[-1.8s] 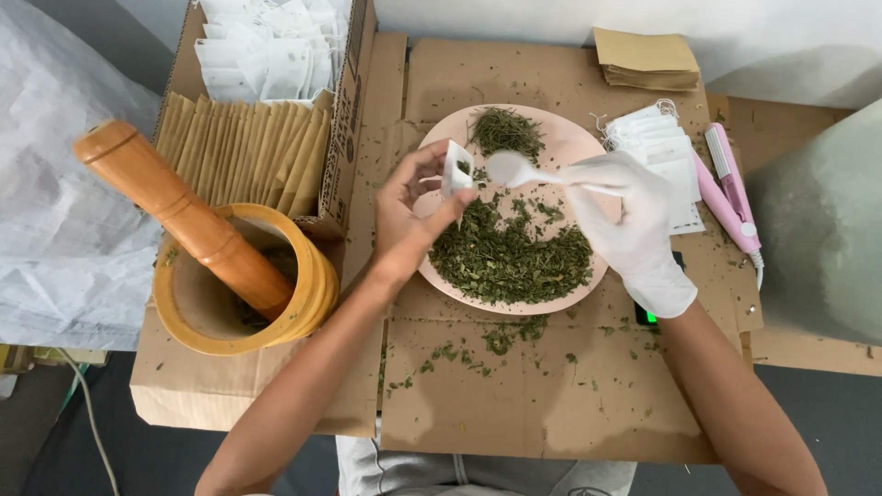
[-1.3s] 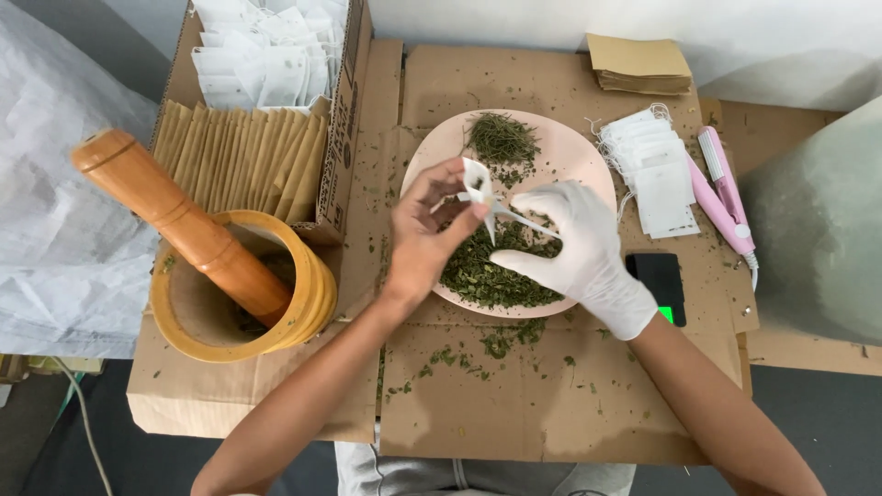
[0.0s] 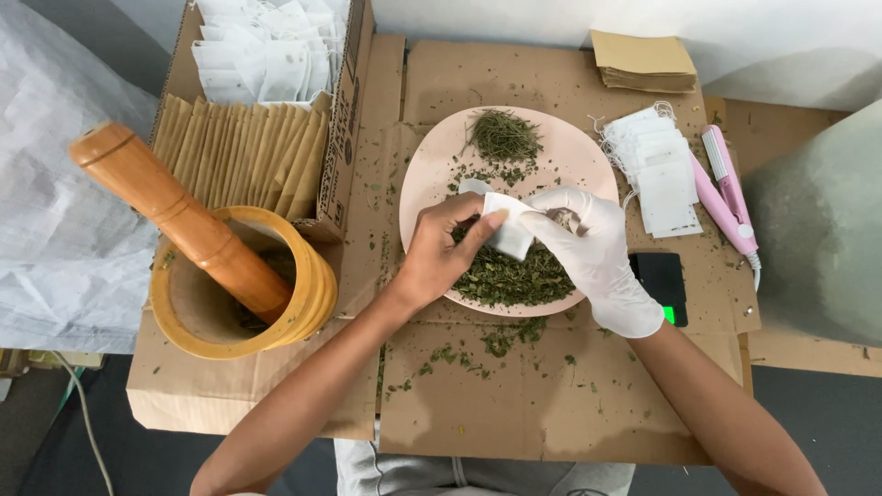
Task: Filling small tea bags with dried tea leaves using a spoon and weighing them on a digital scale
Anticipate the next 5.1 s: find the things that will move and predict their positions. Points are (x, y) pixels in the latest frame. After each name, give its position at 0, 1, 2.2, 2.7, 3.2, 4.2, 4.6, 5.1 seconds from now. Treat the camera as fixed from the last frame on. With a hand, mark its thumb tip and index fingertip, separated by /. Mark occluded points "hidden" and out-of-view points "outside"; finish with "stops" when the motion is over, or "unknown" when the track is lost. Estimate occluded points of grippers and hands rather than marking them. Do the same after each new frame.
white drawstring tea bag: (507, 226) (506, 223) (509, 209) (505, 204) (499, 210) (505, 204) stops
left hand: (504, 220)/(508, 229) (515, 235)/(525, 226) (510, 230)/(509, 229) (517, 235)/(509, 222) (507, 214)/(499, 230) (490, 210)/(493, 219) (470, 198)/(480, 228) (504, 230)/(500, 215)
right hand: (525, 218)/(532, 209) (538, 207)/(547, 202) (544, 201)/(553, 192) (540, 203)/(551, 191) (532, 207)/(540, 199) (527, 205)/(537, 198) (536, 203)/(543, 200) (540, 197)/(548, 188)

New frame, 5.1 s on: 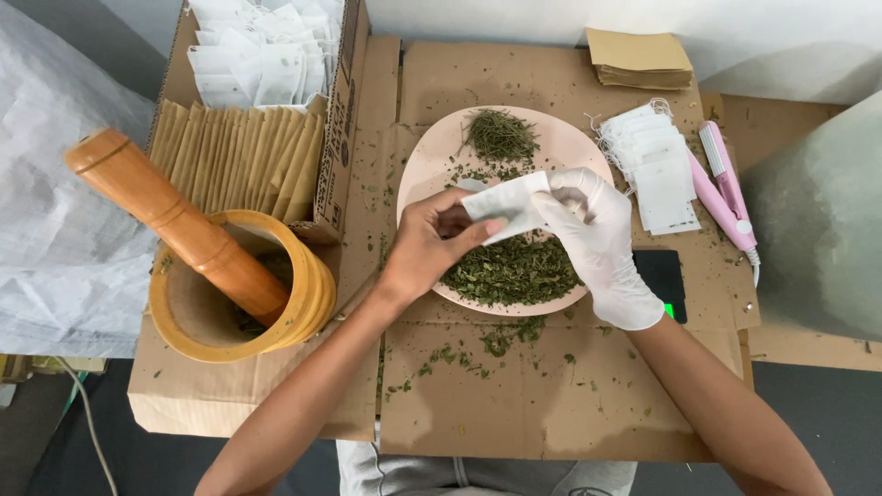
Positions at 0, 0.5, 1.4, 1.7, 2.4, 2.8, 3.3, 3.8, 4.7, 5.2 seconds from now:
white drawstring tea bag: (507, 205) (507, 194) (489, 220) (490, 223) (497, 214) (540, 196) (677, 240) (688, 266) stops
left hand: (502, 230)/(498, 215) (483, 209)/(494, 198) (512, 246)/(512, 216) (514, 250)/(513, 219) (510, 239)/(508, 209) (522, 211)/(527, 214) (669, 217)/(651, 235) (683, 232)/(674, 240) (674, 224)/(660, 236) (674, 224)/(659, 236)
right hand: (538, 196)/(546, 187) (527, 210)/(530, 201) (517, 227)/(523, 210) (518, 222)/(525, 213) (519, 218)/(527, 207) (562, 206)/(571, 207) (687, 249)/(702, 230) (707, 275)/(733, 259) (748, 275)/(752, 267) (748, 275)/(750, 268)

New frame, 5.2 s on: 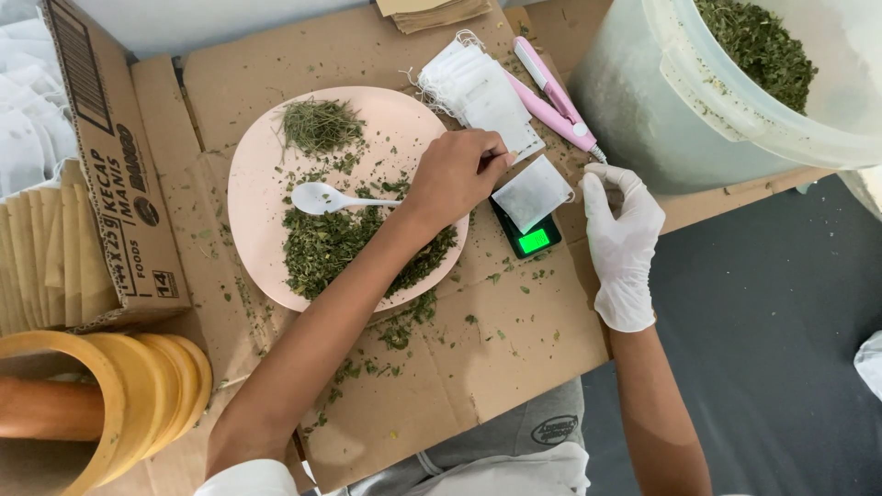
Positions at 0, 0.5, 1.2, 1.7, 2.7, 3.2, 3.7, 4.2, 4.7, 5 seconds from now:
white drawstring tea bag: (532, 193) (532, 193) (532, 193) (529, 195) (259, 184) outside outside (14, 140) (26, 141) (26, 141)
left hand: (506, 155)/(498, 172) (503, 155)/(494, 172) (504, 155)/(498, 171) (507, 158)/(501, 168) (196, 121)/(210, 140) unknown
right hand: (587, 177)/(587, 170) (584, 179)/(581, 183) (582, 181)/(581, 190) (561, 193)/(565, 196) (234, 138)/(232, 134) outside outside (19, 92)/outside (18, 100)/outside (11, 84)/outside

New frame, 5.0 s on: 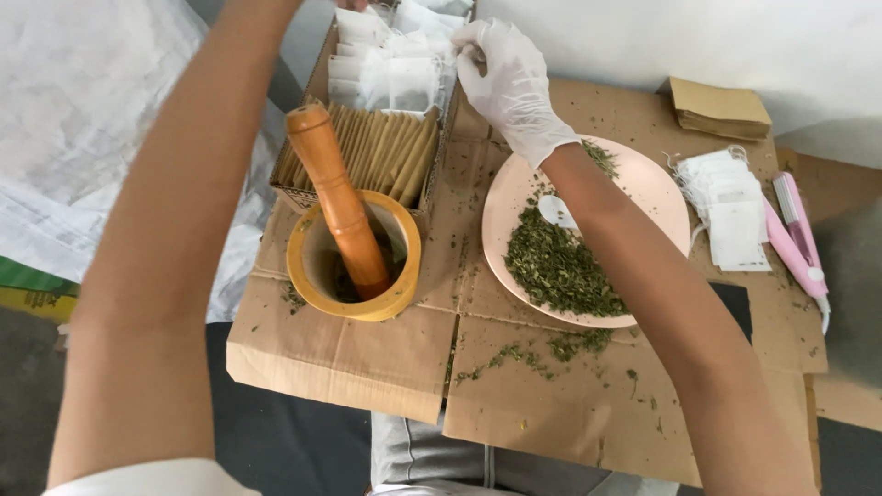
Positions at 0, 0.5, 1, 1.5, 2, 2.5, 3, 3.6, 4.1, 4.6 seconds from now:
white drawstring tea bag: (737, 230) (737, 230) (737, 230) (737, 230) (763, 229) (776, 227) (785, 235) (647, 205) (615, 199) (616, 215)
left hand: (392, 1)/(393, 7) (568, 146)/(568, 147) (709, 212)/(709, 197) (739, 222)/(740, 190) (762, 202)/(754, 203) (775, 206)/(755, 209) (786, 213)/(753, 220) (657, 197)/(639, 185) (607, 196)/(610, 198) (613, 210)/(615, 209)
right hand: (471, 55)/(454, 40) (588, 146)/(596, 157) (745, 228)/(744, 226) (727, 243)/(746, 234) (785, 236)/(803, 213) (810, 221)/(829, 203) (767, 230)/(813, 209) (680, 212)/(693, 200) (635, 217)/(661, 191) (621, 229)/(628, 216)

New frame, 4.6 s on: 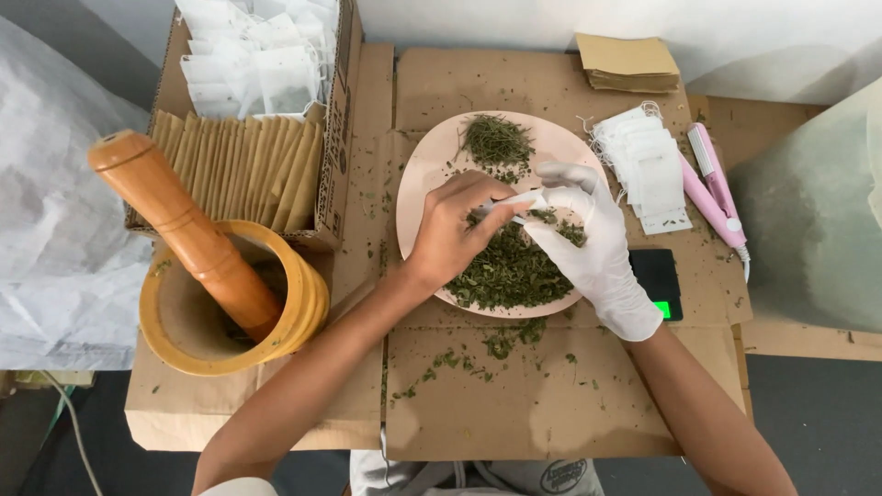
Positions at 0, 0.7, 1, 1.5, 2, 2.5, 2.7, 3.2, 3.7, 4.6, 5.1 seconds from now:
white plastic spoon: (518, 219) (518, 219) (518, 219) (518, 219) (518, 219) (518, 219) (518, 219) (518, 219) (520, 212) (624, 193) (559, 220)
white drawstring tea bag: (521, 201) (530, 188) (533, 205) (514, 226) (528, 223) (513, 214) (508, 209) (500, 203) (452, 190) stops
left hand: (515, 198)/(517, 196) (524, 210)/(532, 203) (541, 226)/(540, 203) (518, 191)/(515, 206) (543, 254)/(543, 196) (525, 230)/(526, 190) (522, 226)/(523, 184) (519, 214)/(520, 180) (475, 197)/(454, 164) (470, 200)/(450, 166) (484, 208)/(462, 160)
right hand: (527, 217)/(531, 203) (546, 209)/(524, 209) (546, 207)/(548, 249) (540, 224)/(509, 189) (553, 214)/(522, 166) (577, 218)/(530, 180) (532, 226)/(534, 204) (555, 204)/(560, 197) (539, 215)/(546, 213) (646, 167)/(646, 176) (564, 197)/(569, 204)

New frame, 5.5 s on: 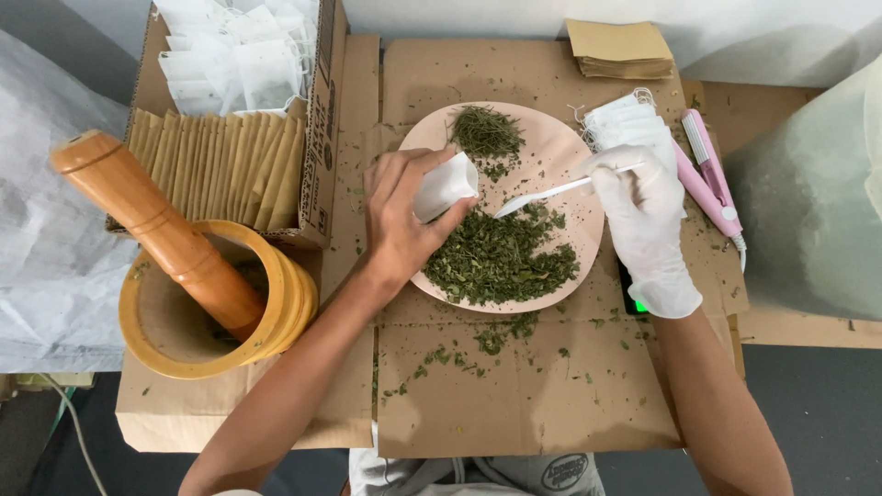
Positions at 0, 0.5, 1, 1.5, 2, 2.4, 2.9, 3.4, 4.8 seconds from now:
white plastic spoon: (554, 190) (538, 206) (576, 179) (557, 195) (533, 232) (562, 172) (572, 194) (539, 200) (523, 218)
white drawstring tea bag: (445, 186) (448, 185) (464, 198) (475, 209) (471, 206) (451, 183) (444, 174) (449, 180) (481, 204)
left hand: (469, 198)/(447, 150) (470, 202)/(449, 150) (479, 218)/(469, 168) (490, 227)/(486, 182) (487, 222)/(482, 178) (476, 199)/(452, 153) (470, 196)/(439, 147) (473, 203)/(446, 152) (490, 221)/(488, 176)
right hand: (602, 173)/(594, 182) (568, 174)/(560, 183) (627, 152)/(623, 160) (602, 179)/(596, 191) (545, 247)/(552, 254) (600, 175)/(597, 182) (610, 164)/(603, 169) (566, 175)/(560, 179) (533, 221)/(538, 214)

